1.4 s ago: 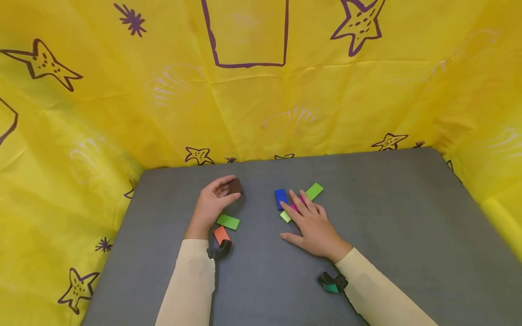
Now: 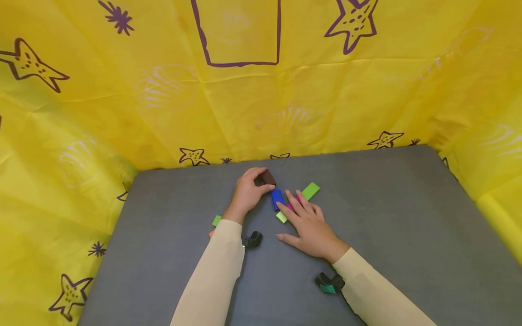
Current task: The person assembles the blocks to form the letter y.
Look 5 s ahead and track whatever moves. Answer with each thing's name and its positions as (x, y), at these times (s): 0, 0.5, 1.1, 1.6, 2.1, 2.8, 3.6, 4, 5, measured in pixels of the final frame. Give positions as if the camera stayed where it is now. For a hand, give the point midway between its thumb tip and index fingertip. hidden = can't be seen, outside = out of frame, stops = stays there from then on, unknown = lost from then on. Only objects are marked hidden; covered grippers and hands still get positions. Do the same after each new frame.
left hand: (267, 177) (266, 176) (268, 178) (268, 176) (262, 178) (214, 191) (194, 211) (211, 214) (221, 224)

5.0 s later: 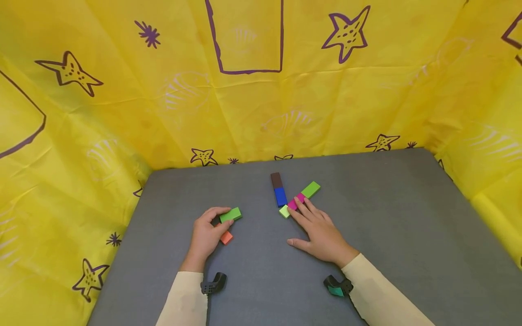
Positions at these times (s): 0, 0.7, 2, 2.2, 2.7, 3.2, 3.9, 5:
green block: (231, 216) (236, 213) (273, 219) stops
left hand: (228, 217) (234, 214) (272, 221) (272, 221) (270, 224) (270, 225) (271, 225) (231, 197)

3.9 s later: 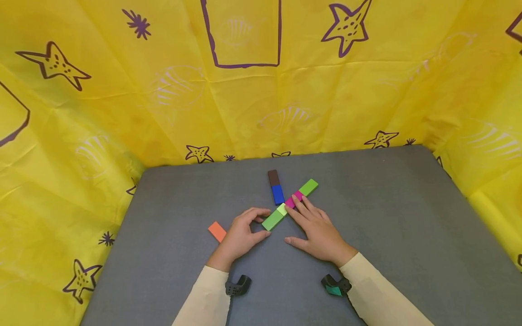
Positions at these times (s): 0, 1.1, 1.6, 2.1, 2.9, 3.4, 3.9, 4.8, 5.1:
orange block: (218, 232) (218, 232) (218, 232) (218, 232) (220, 232) (219, 235) (219, 231) (223, 222) (229, 222)
left hand: (268, 224) (227, 196) (200, 194) (197, 200) (213, 218) (219, 232) (220, 230) (223, 221) (231, 220)

